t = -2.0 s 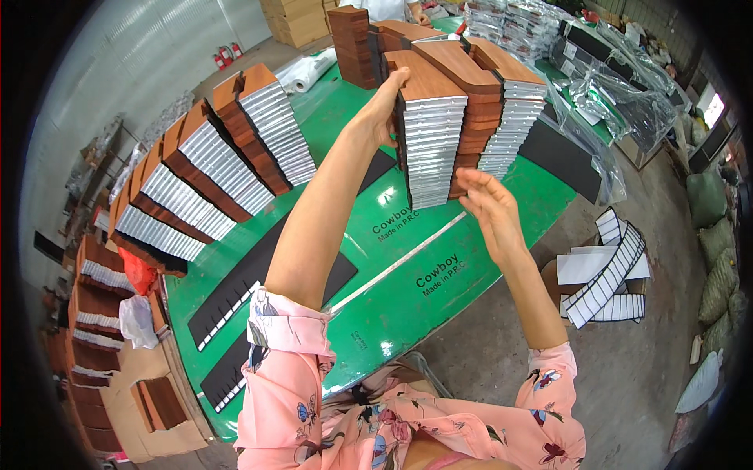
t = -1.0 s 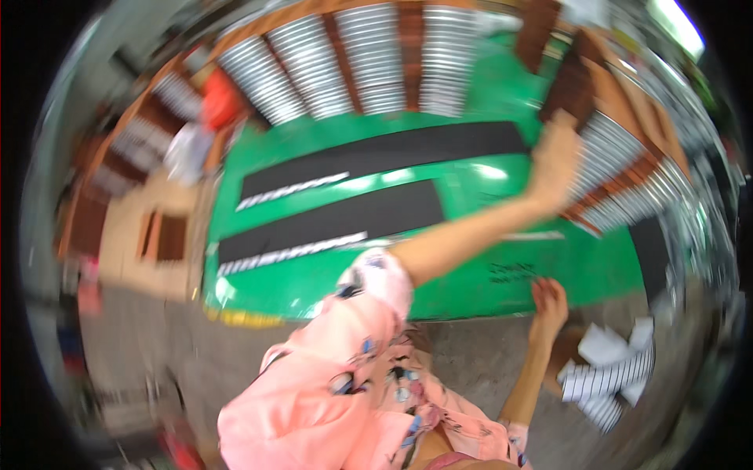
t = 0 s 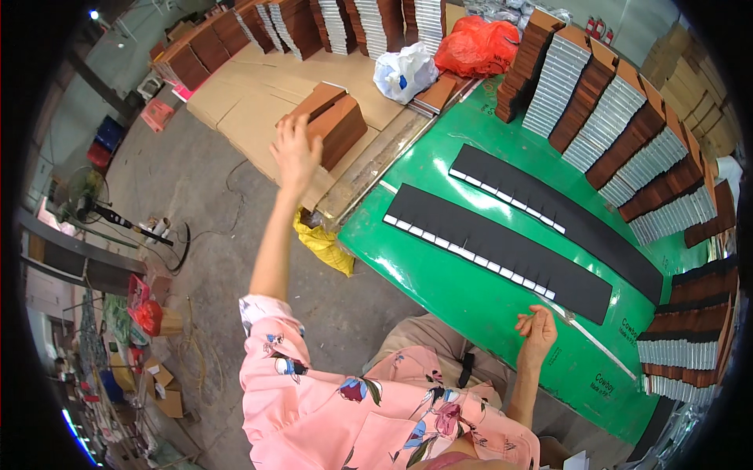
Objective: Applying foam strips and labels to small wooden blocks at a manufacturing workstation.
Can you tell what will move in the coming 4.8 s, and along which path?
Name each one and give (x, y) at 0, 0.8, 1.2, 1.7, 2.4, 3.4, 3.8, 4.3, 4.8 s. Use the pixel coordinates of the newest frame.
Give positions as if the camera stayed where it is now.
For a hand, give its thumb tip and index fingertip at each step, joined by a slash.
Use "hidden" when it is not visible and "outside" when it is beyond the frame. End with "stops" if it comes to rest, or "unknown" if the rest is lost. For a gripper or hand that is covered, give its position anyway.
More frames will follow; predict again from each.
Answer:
brown tapered wooden block: (331, 119) (485, 274) (521, 343) (506, 354) (512, 336) (480, 298) stops
black foam piece: hidden hidden hidden hidden hidden hidden hidden (478, 215) (482, 293)
left hand: (318, 141)/(305, 117) (448, 297)/(452, 272) (489, 363)/(511, 348) (488, 339)/(497, 322) (493, 331)/(502, 309) (459, 299)/(459, 280) stops
right hand: (542, 310)/(529, 310) (500, 328)/(496, 312) (540, 349)/(530, 337) (523, 340)/(517, 337) (559, 306)/(552, 293) (467, 233)/(469, 227) (466, 232)/(464, 229) (483, 215)/(477, 217) (487, 297)/(479, 289)

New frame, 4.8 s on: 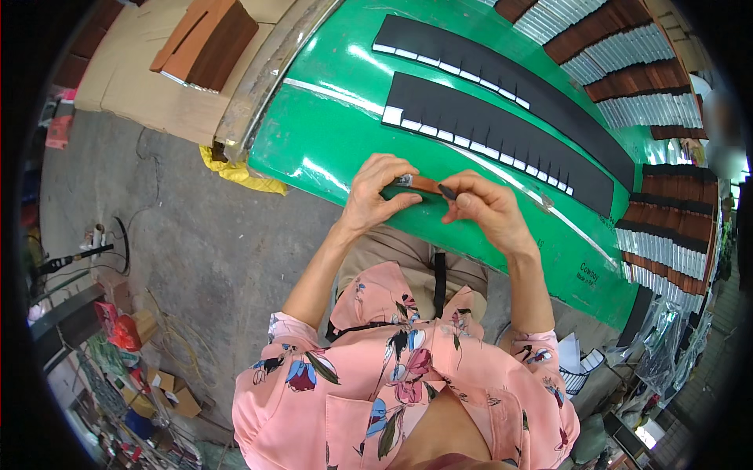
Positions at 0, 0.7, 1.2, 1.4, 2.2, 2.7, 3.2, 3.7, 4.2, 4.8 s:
brown tapered wooden block: (438, 188) (433, 185) (434, 185) (434, 184) (436, 187) (445, 190) stops
black foam piece: (447, 190) (423, 185) (423, 184) (422, 184) (420, 184) (423, 187) (425, 189) (426, 191) (428, 192) (416, 182)
right hand: (457, 196)/(442, 185) (432, 196)/(432, 178) (430, 196)/(429, 178) (429, 195)/(429, 177) (429, 197)/(433, 177) (441, 197)/(433, 181) (406, 49)/(403, 48) (402, 48)/(401, 47) (399, 40)/(400, 41) (522, 176)/(514, 164)

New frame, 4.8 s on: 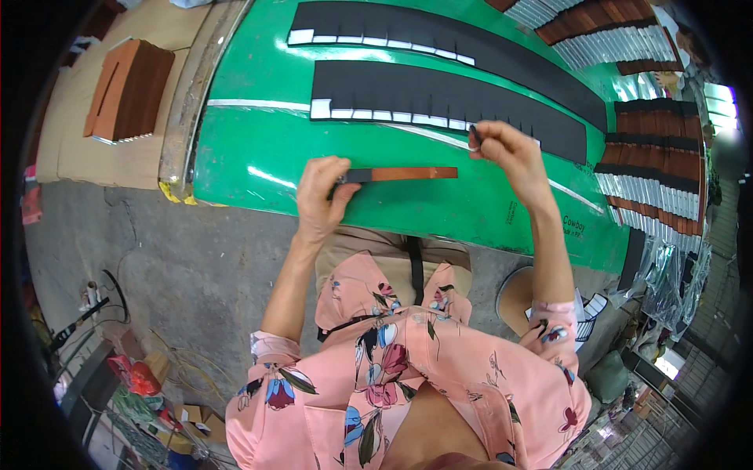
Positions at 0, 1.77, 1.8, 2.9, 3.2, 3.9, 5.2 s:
brown tapered wooden block: (398, 174) (391, 175) (391, 175) (387, 176) (382, 172) (584, 205) (699, 177)
black foam piece: (360, 175) (353, 178) (353, 179) (350, 182) (342, 174) hidden hidden
black foam piece: (475, 136) (440, 171) (440, 171) (433, 170) (433, 170) hidden hidden
left hand: (354, 182)/(347, 164) (358, 187)/(344, 168) (358, 186)/(344, 168) (348, 186)/(340, 171) (338, 180)/(334, 166) (558, 216)/(554, 199) (508, 222)/(511, 218)
right hand: (475, 143)/(466, 131) (451, 181)/(450, 163) (451, 181)/(451, 163) (451, 186)/(440, 167) (440, 186)/(443, 161) (572, 238)/(580, 210) (699, 206)/(697, 201)

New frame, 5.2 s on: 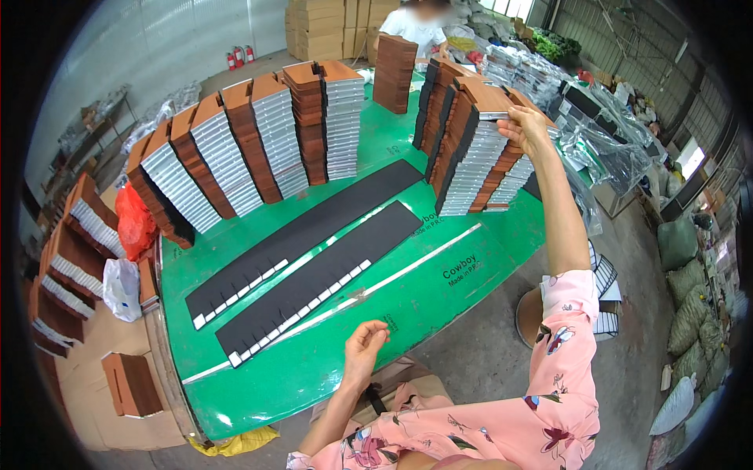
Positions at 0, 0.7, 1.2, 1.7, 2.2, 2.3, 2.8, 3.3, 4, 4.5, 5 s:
brown tapered wooden block: (485, 96) (486, 99) hidden hidden (110, 384) (134, 375) (317, 355) (322, 357) (332, 346) (328, 352) (329, 358)
black foam piece: hidden hidden hidden hidden hidden hidden hidden hidden hidden (288, 329) (294, 373)
brown tapered wooden block: (125, 384) (125, 384) (125, 384) (125, 384) (114, 377) (136, 373) (299, 367) (301, 368) (311, 364) (302, 365) (294, 373)
left hand: (384, 332)/(386, 326) (382, 337)/(385, 332) (372, 347)/(374, 340) (169, 407)/(164, 403) (142, 391)/(120, 380) (157, 392)/(136, 380) (304, 381)/(296, 365) (302, 383)/(286, 373) (306, 376)/(294, 366) (299, 381)/(285, 371) (302, 381)/(287, 372)
right hand: (510, 109)/(510, 107) (511, 108)/(517, 102) (463, 115)/(457, 101) (462, 134)/(457, 115) (388, 292)/(377, 293) (370, 306)/(357, 307) (329, 358)/(314, 347) (234, 342)/(232, 340) (232, 326)/(234, 326) (289, 331)/(282, 327) (303, 376)/(290, 368)

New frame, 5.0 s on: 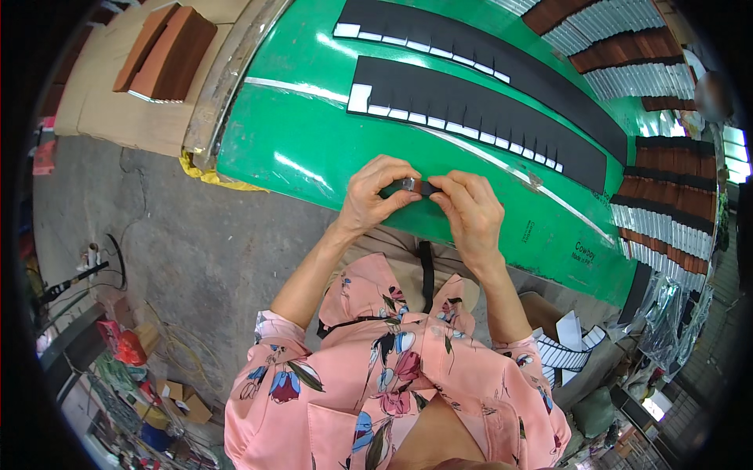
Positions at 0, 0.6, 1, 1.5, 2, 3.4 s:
brown tapered wooden block: (433, 189) (434, 190) (433, 189) (434, 189) (438, 191) (455, 194)
left hand: (417, 198)/(415, 176) (418, 200)/(414, 177) (417, 198)/(415, 177) (416, 198)/(414, 176) (420, 199)/(418, 177) (423, 194)/(441, 187)
right hand: (433, 199)/(436, 181) (428, 199)/(431, 180) (426, 200)/(429, 180) (426, 198)/(427, 178) (438, 201)/(437, 189) (375, 6)/(374, 7)

